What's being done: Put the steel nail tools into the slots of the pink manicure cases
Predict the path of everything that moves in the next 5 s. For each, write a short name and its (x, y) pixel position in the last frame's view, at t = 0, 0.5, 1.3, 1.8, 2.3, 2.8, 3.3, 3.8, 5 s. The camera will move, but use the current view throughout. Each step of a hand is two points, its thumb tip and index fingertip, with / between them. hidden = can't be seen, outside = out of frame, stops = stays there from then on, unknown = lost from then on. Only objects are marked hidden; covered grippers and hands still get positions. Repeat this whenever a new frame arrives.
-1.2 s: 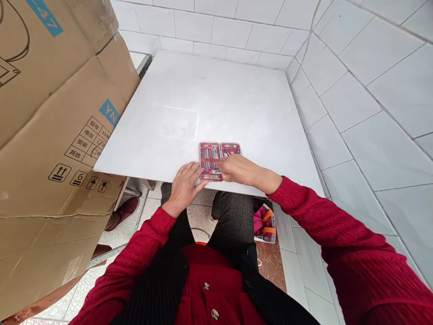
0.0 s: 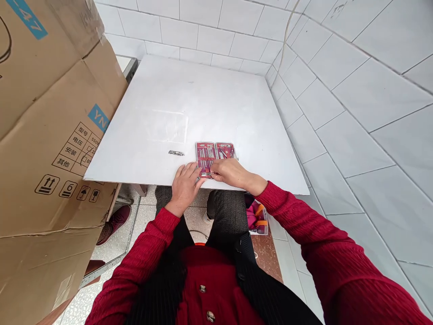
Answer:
steel nail clipper: (209, 174) (210, 159) (177, 150) stops
long steel cuticle pusher: (199, 155) (199, 155) hidden hidden (199, 155) (198, 151) (182, 137) (182, 146) (182, 146)
thin steel nail pick: hidden hidden hidden hidden hidden hidden hidden (199, 149) (178, 140)
right hand: (213, 175)/(215, 175) (217, 163)/(218, 164) (203, 148)/(207, 152) (202, 153)/(204, 149) (200, 152)/(202, 156) (200, 146)/(202, 152) (184, 138)/(186, 139) (196, 143)/(200, 147) (187, 141)/(187, 145)

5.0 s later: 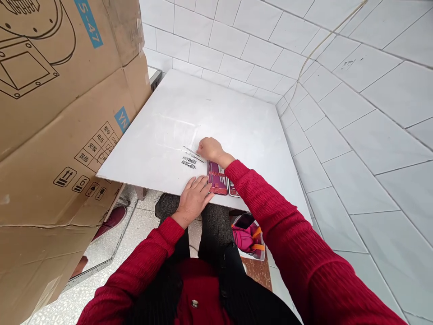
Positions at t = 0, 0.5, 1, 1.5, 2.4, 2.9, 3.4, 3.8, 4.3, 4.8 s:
slim steel manicure stick: hidden (214, 171) (213, 162) (213, 154) (197, 154) (197, 154) hidden hidden hidden hidden
slim steel manicure stick: hidden hidden hidden hidden (217, 173) (215, 167) (208, 153) (200, 151) (197, 155) (197, 155)
right hand: (201, 153)/(200, 156) (213, 169)/(214, 174) unknown

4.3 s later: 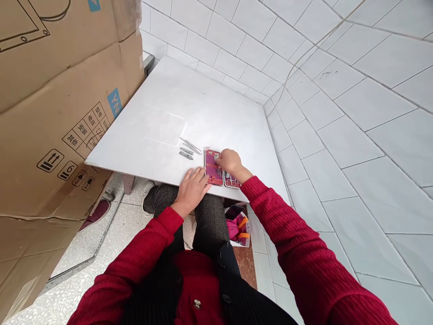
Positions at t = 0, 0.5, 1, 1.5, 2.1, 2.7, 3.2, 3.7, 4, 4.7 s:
slim steel manicure stick: (216, 161) (216, 160) (216, 159) (199, 143) (193, 146) hidden hidden hidden hidden hidden
slim steel manicure stick: (216, 160) (216, 160) (216, 160) (216, 160) (218, 162) (213, 154) (199, 144) (193, 145) stops
right hand: (218, 161)/(219, 164) (217, 161)/(217, 163) (213, 160)/(216, 163) (202, 145)/(202, 148) (215, 157)/(218, 163) (213, 152)/(214, 155) (202, 144)/(202, 150) (218, 159)/(220, 160) (218, 160)/(218, 164) (215, 160)/(217, 163)

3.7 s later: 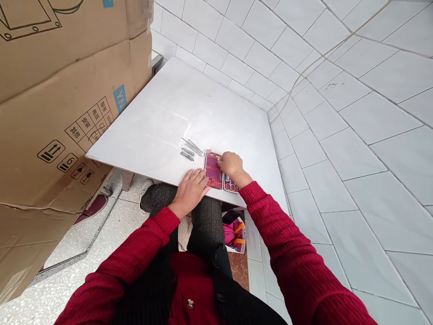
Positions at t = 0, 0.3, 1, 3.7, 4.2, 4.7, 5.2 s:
slim steel manicure stick: (221, 165) (220, 165) (219, 160) (201, 146) (201, 146) (201, 146) hidden
left hand: (209, 186)/(208, 179) (209, 186)/(208, 179) (209, 186)/(208, 179) (210, 185)/(209, 176) (213, 185)/(209, 175) (213, 185)/(212, 176) (225, 155)/(223, 154)

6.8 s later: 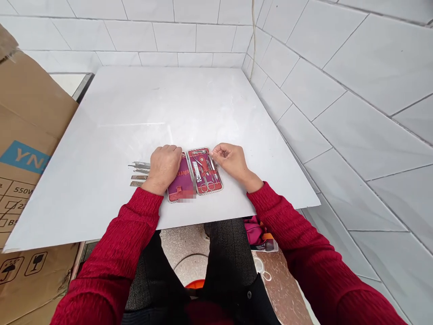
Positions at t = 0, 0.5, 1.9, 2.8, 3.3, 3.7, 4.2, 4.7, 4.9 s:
small steel scissors: (200, 179) (204, 177) hidden (219, 181) stops
slanted steel nail clipper: (208, 174) hidden (209, 177) (227, 165) stops
small steel tweezers: (199, 152) (199, 152) (199, 152) (199, 152) (199, 152) (201, 152) (204, 151) (210, 148) (219, 149)
right hand: (208, 153)/(212, 160) (205, 184)/(212, 189) (217, 184)/(214, 187) (235, 174)/(233, 177) (210, 155)/(216, 160) (209, 156)/(209, 158) (209, 151)/(210, 154) (220, 147)/(218, 150) (225, 147)/(224, 150)

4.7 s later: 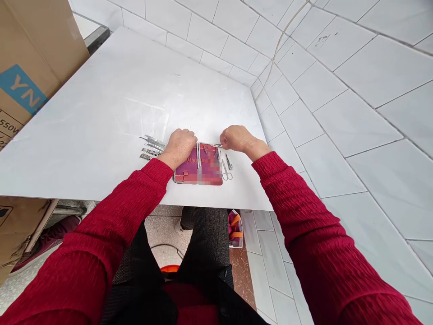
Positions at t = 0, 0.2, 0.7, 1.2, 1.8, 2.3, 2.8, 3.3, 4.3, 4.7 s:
steel cuticle nipper: (209, 155) (209, 155) (209, 155) (209, 151) (219, 139) (219, 143) stops
flat steel nail file: (217, 159) (217, 159) (217, 159) (217, 159) (217, 159) (217, 159) (218, 160) (220, 158) (217, 150) (224, 150)
right hand: (227, 146)/(224, 148) (231, 147)/(229, 150) (215, 150)/(219, 153) (215, 146)/(217, 147) (226, 136)/(227, 141) (222, 152)/(226, 156) (219, 160)/(221, 163) (219, 156)/(220, 157) (217, 150)/(218, 149) (226, 142)/(227, 142)

